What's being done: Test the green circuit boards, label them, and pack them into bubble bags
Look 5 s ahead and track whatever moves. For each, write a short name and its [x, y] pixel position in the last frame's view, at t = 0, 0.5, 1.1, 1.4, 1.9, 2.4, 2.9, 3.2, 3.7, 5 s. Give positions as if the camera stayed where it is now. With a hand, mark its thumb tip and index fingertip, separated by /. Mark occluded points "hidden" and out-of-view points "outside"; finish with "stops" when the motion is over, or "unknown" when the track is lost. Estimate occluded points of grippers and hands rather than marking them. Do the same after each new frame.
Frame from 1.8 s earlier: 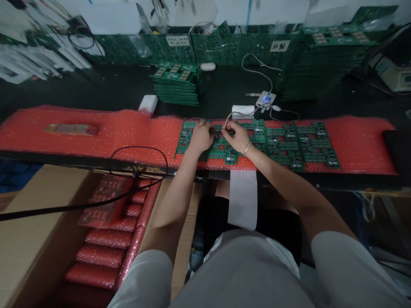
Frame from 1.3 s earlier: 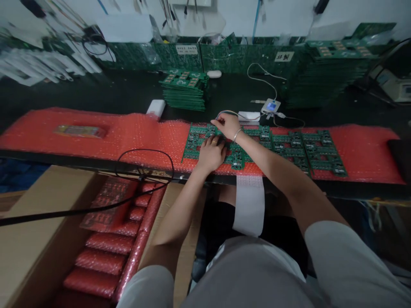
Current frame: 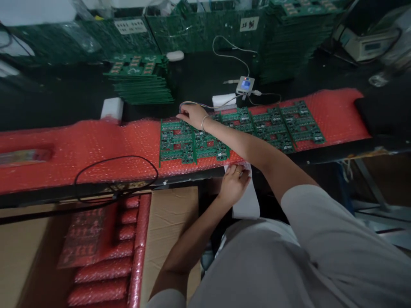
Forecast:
test probe with white cable: [181, 109] [182, 109] [182, 112] [181, 111] [185, 135] stops
left hand: [251, 176]/[249, 174] [240, 171]/[242, 172] [179, 128]/[183, 131] [179, 132]/[186, 128] [183, 139]/[187, 134] [162, 139]/[169, 126] [229, 181]/[229, 176] [229, 177]/[230, 172] [229, 178]/[231, 170] [226, 177]/[228, 175]
right hand: [176, 115]/[182, 116] [177, 116]/[181, 117] [179, 117]/[181, 119] [178, 117]/[180, 118] [179, 145]/[185, 145] stops

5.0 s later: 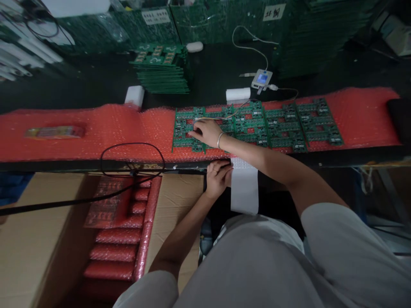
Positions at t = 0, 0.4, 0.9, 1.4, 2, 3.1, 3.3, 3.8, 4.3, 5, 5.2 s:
test probe with white cable: [195, 123] [194, 123] [194, 125] [197, 124] [196, 124] [182, 124] [182, 123] [181, 122] [186, 112] [193, 110] [193, 110]
left hand: [231, 169]/[233, 167] [232, 169]/[234, 166] [224, 168]/[227, 168] [192, 147]/[195, 148] [198, 153]/[198, 148] [203, 159]/[202, 149] [232, 174]/[233, 169] [235, 167]/[236, 167] [201, 149]/[205, 150] [179, 123]/[181, 125] [180, 124]/[181, 124]
right hand: [188, 132]/[194, 134] [188, 132]/[193, 134] [188, 132]/[194, 134] [188, 130]/[195, 133] [188, 128]/[194, 131] [181, 131]/[180, 132] [181, 131]/[182, 131] [180, 130]/[182, 131] [183, 119]/[183, 121] [189, 116]/[191, 118] [189, 116]/[191, 118]

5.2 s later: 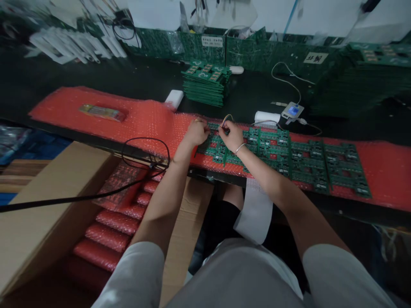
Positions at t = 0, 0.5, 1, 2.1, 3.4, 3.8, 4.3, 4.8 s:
test probe with white cable: [223, 123] [223, 123] [239, 78] [242, 92] stops
green circuit board panel: [346, 169] [346, 169] [346, 169] [346, 169] [346, 169] [346, 169] [355, 158] [380, 160]
red bubble wrap strip: [180, 131] [180, 131] [180, 131] [180, 131] [180, 131] [259, 161] [264, 164] [343, 159]
left hand: [208, 132]/[209, 132] [211, 139]/[212, 134] [210, 139]/[209, 135] [400, 182]/[388, 173] outside/[404, 174] outside [366, 179]/[356, 156] [395, 176]/[381, 156]
right hand: [219, 127]/[220, 130] [219, 127]/[220, 130] [236, 80]/[236, 80] outside outside outside outside outside

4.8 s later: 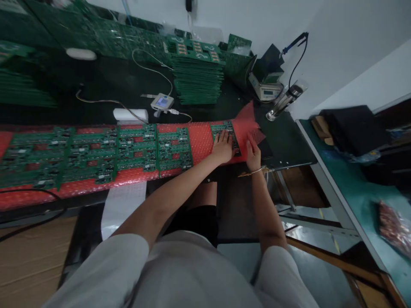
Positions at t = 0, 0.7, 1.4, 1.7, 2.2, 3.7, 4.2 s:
green circuit board panel: [175, 149] [175, 149] [175, 149] [175, 149] [175, 149] [207, 143] [205, 145]
green circuit board panel: [225, 139] [227, 137] [231, 136] [231, 136] [228, 136] [230, 138] [217, 129]
red bubble wrap strip: [199, 145] [203, 141] [206, 134] [206, 134] [204, 133] [171, 142] [169, 142]
black smartphone: [264, 150] [264, 150] [261, 137] [265, 134] [260, 144] stops
right hand: [248, 142]/[246, 134] [228, 158]/[227, 144] [251, 144]/[266, 138] [253, 141]/[271, 129] [237, 144]/[240, 138] [229, 149]/[234, 134] [216, 141]/[214, 124]

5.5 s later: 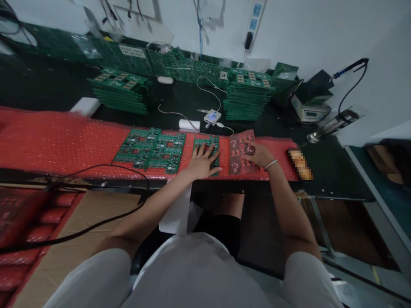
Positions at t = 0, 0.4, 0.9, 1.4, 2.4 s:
green circuit board panel: [166, 151] [166, 151] [166, 151] [166, 151] [181, 154]
green circuit board panel: [206, 151] [216, 156] hidden hidden hidden
red bubble wrap strip: [187, 156] [191, 152] [190, 149] [190, 148] [158, 156]
left hand: [219, 169]/[219, 151] [221, 162]/[218, 147] [197, 164]/[203, 150] [200, 166]/[201, 156] [194, 157]/[194, 147]
right hand: [242, 156]/[243, 141] [239, 154]/[238, 141] [199, 159]/[203, 138] [213, 157]/[221, 137] [201, 153]/[205, 145]

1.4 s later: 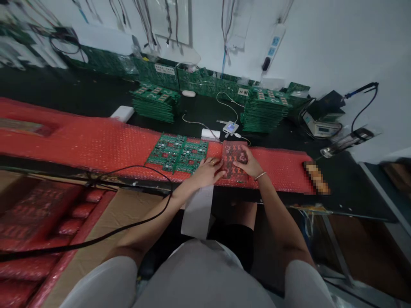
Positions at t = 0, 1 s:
green circuit board panel: [192, 157] [205, 159]
red bubble wrap strip: [214, 154] [186, 159]
left hand: [222, 171]/[222, 162] [216, 163]/[216, 153]
right hand: [234, 163]/[241, 146] [225, 159]/[228, 152]

